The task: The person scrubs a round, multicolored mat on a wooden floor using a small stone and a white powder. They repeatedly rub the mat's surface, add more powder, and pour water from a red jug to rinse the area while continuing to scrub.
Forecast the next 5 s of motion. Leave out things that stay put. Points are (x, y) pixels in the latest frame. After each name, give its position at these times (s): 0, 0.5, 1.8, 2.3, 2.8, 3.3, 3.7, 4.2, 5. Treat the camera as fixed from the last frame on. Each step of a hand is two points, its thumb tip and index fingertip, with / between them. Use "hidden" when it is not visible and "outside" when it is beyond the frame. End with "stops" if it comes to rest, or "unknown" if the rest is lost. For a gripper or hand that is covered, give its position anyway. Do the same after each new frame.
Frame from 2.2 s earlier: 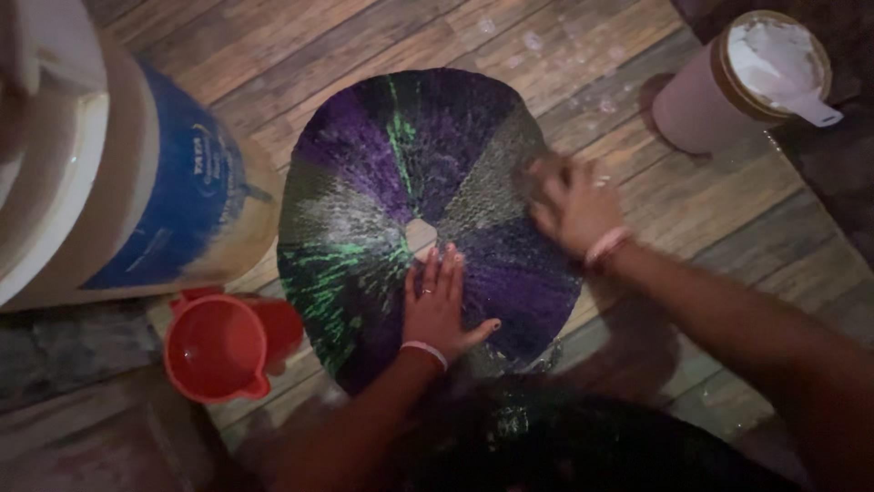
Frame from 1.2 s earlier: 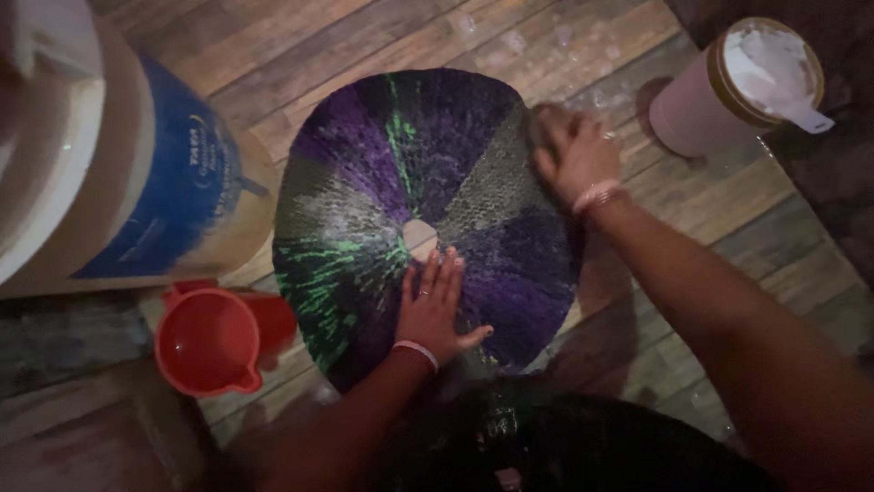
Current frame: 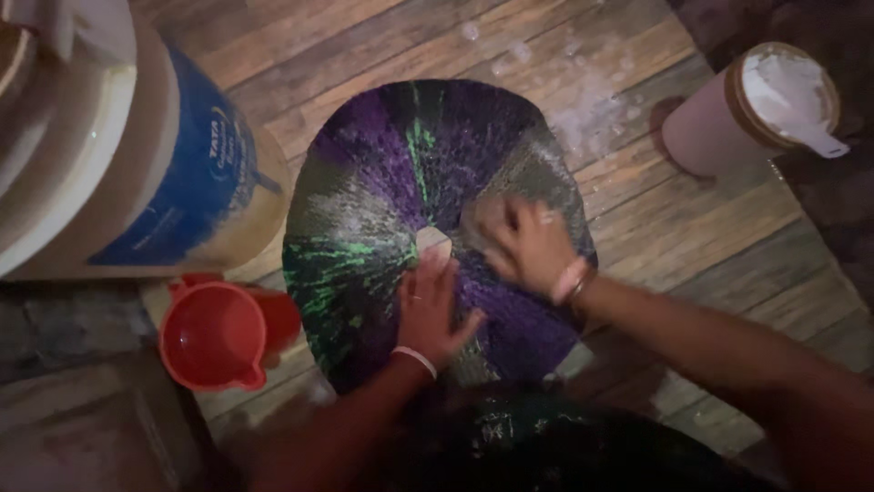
round multicolored mat: (433, 243) (441, 194) (437, 221) (440, 219) (441, 228) (442, 229) (450, 227) (453, 226) (470, 145)
small gray scrubbing stone: (489, 223) (479, 244) (470, 336) (472, 299) (482, 250) (503, 158) (568, 98) (570, 96) (527, 147)
left hand: (481, 313)/(450, 257) (426, 205)/(398, 160) (468, 335)/(440, 261) (474, 336)/(440, 261) (475, 343)/(444, 265) (473, 342)/(442, 268) (478, 342)/(447, 268) (478, 337)/(449, 264) (483, 238)/(466, 176)
right hand: (494, 258)/(482, 218) (474, 274)/(475, 227) (484, 341)/(471, 317) (477, 329)/(455, 310) (488, 287)/(463, 248) (501, 190)/(502, 152) (553, 124)/(567, 83) (551, 125)/(563, 80) (521, 185)/(523, 140)

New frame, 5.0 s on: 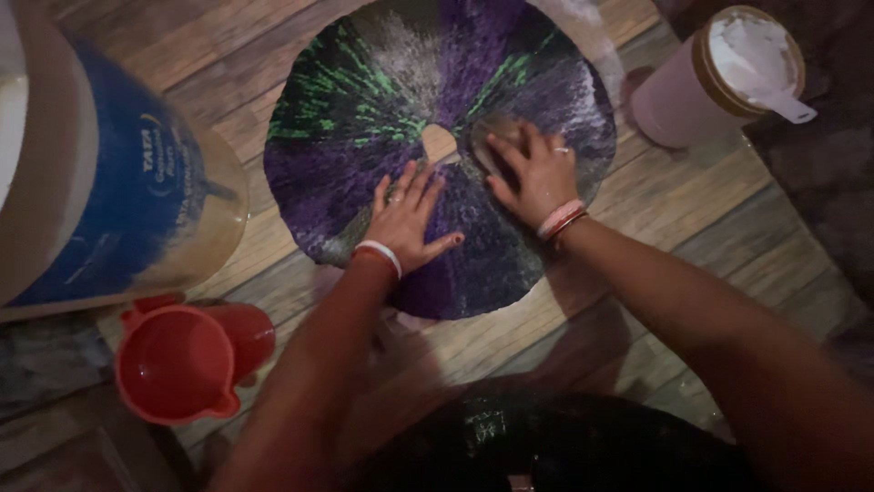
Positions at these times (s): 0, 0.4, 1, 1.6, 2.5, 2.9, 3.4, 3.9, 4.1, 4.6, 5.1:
round multicolored mat: (438, 144) (413, 202) (403, 219) (406, 224) (407, 221) (408, 228) (405, 225) (410, 231) (406, 226) (407, 227) (415, 189)
small gray scrubbing stone: (496, 144) (450, 233) (488, 232) (529, 196) (474, 294) (559, 122) (542, 119) (552, 118) (459, 249) (481, 177) (485, 194)
left hand: (458, 238)/(437, 176) (408, 263)/(404, 222) (461, 314)/(444, 257) (463, 319)/(446, 263) (457, 321)/(440, 269) (456, 323)/(442, 268) (457, 324)/(444, 268) (455, 328)/(445, 272) (455, 325)/(442, 269) (453, 320)/(432, 262) (435, 223)/(374, 185)
right hand: (493, 182)/(492, 136) (452, 274)/(446, 232) (498, 270)/(473, 232) (526, 237)/(513, 197) (485, 311)/(457, 283) (547, 151)/(563, 107) (529, 144)/(536, 98) (531, 145)/(541, 99) (466, 267)/(453, 236) (481, 212)/(479, 164) (482, 225)/(483, 174)

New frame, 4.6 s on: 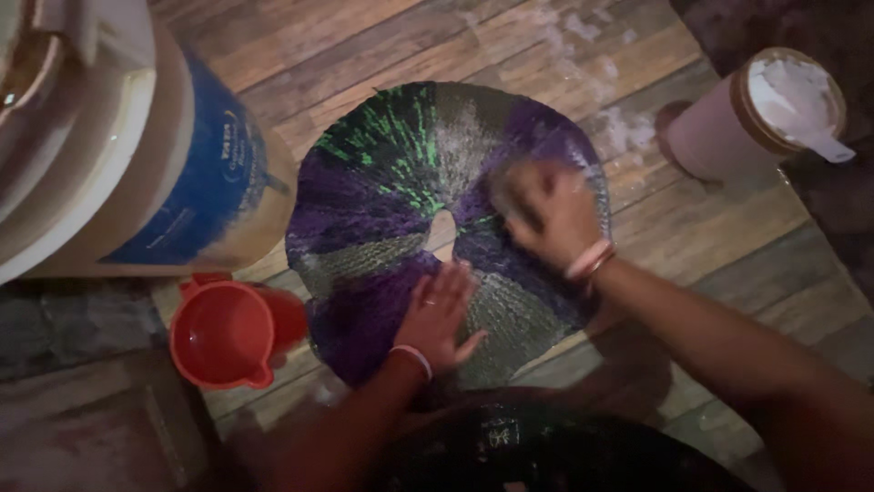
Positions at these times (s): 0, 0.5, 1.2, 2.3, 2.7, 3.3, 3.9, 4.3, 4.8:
round multicolored mat: (441, 235) (452, 199) (449, 217) (445, 220) (446, 230) (440, 188) (444, 231) stops
small gray scrubbing stone: (516, 191) (519, 208) (484, 261) (524, 236) (559, 129) (501, 201) (481, 299) (516, 246) (515, 253)
left hand: (479, 328)/(463, 270) (468, 233)/(412, 193) (482, 318)/(452, 245) (487, 331)/(459, 251) (484, 338)/(454, 258) (437, 198)/(381, 151) (454, 306)/(455, 256) (461, 301)/(455, 257) (459, 309)/(455, 266)
right hand: (514, 225)/(516, 179) (514, 237)/(518, 189) (478, 287)/(487, 235) (524, 268)/(514, 234) (548, 158)/(548, 115) (497, 233)/(503, 178) (486, 337)/(463, 297) (517, 274)/(508, 236) (520, 275)/(500, 245)

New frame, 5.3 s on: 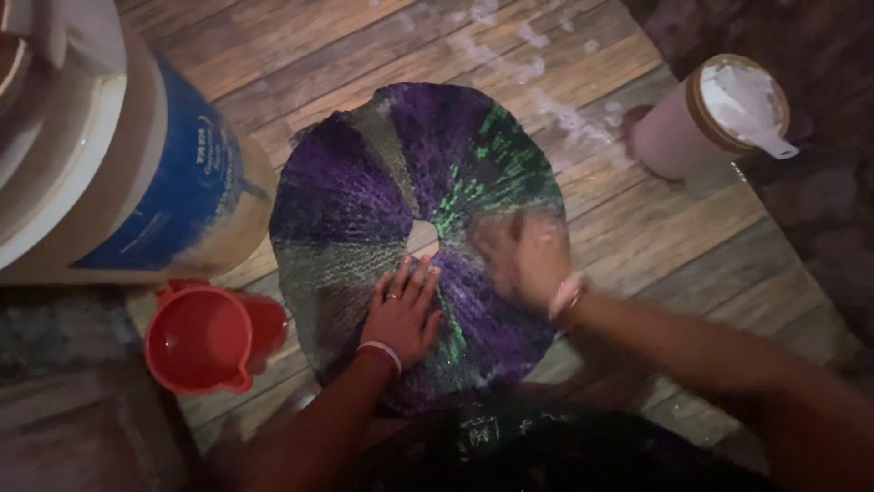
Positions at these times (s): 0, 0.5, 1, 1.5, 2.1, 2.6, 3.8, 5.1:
round multicolored mat: (422, 241) (421, 241) (435, 188) (421, 235) (426, 236) (444, 236) (447, 211) (438, 228)
small gray scrubbing stone: (496, 239) (487, 192) (502, 215) (456, 313) (501, 222) (498, 207) (473, 228) (553, 154)
left hand: (439, 311)/(436, 268) (428, 284)/(379, 248) (433, 210)/(409, 156) (451, 347)/(427, 268) (451, 345)/(429, 273) (457, 349)/(436, 276) (434, 241)/(372, 203) (417, 297)/(413, 252)
right hand: (502, 255)/(488, 221) (489, 216)/(481, 177) (489, 238)/(494, 192) (463, 356)/(437, 316) (496, 248)/(487, 215) (498, 236)/(487, 199) (468, 259)/(469, 214) (527, 189)/(544, 147)

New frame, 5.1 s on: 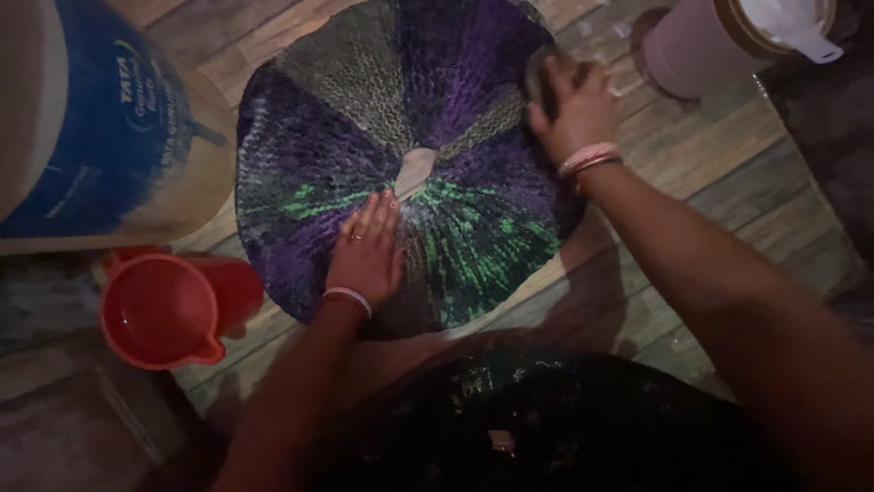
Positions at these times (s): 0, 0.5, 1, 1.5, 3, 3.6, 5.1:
small gray scrubbing stone: (545, 82) (544, 77) (509, 89) (464, 142) (384, 205) (414, 172) (433, 206)
red plastic jug: (175, 307) (175, 307) (175, 307) (175, 307) (309, 231) (333, 209) (175, 315)
left hand: (399, 250)/(392, 201) (396, 249)/(390, 202) (396, 244)/(389, 197) (310, 234)/(273, 195) (293, 292)/(322, 276) (327, 281)/(349, 268) (430, 254)/(398, 184)
right hand: (516, 125)/(535, 74) (515, 118)/(531, 67) (493, 126)/(503, 72) (455, 165)/(471, 114) (380, 245)/(379, 203) (404, 219)/(411, 166) (420, 257)/(425, 199)

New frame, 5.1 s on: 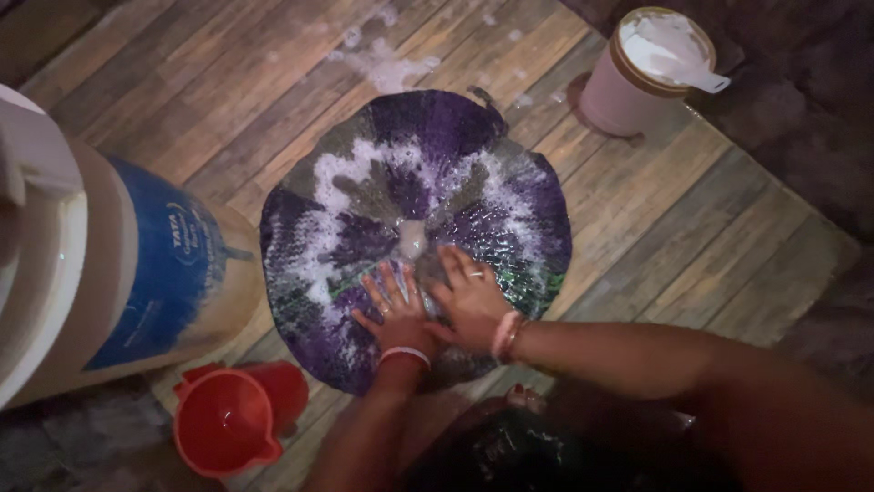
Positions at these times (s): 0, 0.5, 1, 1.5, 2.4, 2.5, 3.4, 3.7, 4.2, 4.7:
small gray scrubbing stone: (436, 273) (452, 240) (459, 220) (467, 183) (436, 281) (441, 245) (426, 310) (415, 295) (442, 224) (446, 215)
left hand: (443, 315)/(403, 260) (474, 331)/(406, 266) (473, 323)/(403, 264) (474, 329)/(405, 266) (466, 332)/(400, 262) (468, 330)/(401, 261) (425, 340)/(380, 265) (436, 354)/(363, 302) (435, 347)/(363, 291) (430, 357)/(364, 288)
right hand: (433, 320)/(428, 269) (479, 283)/(438, 250) (466, 250)/(443, 219) (474, 211)/(457, 184) (449, 300)/(424, 275) (452, 277)/(425, 252) (444, 348)/(410, 319) (423, 332)/(399, 299) (445, 254)/(425, 224) (449, 243)/(437, 213)

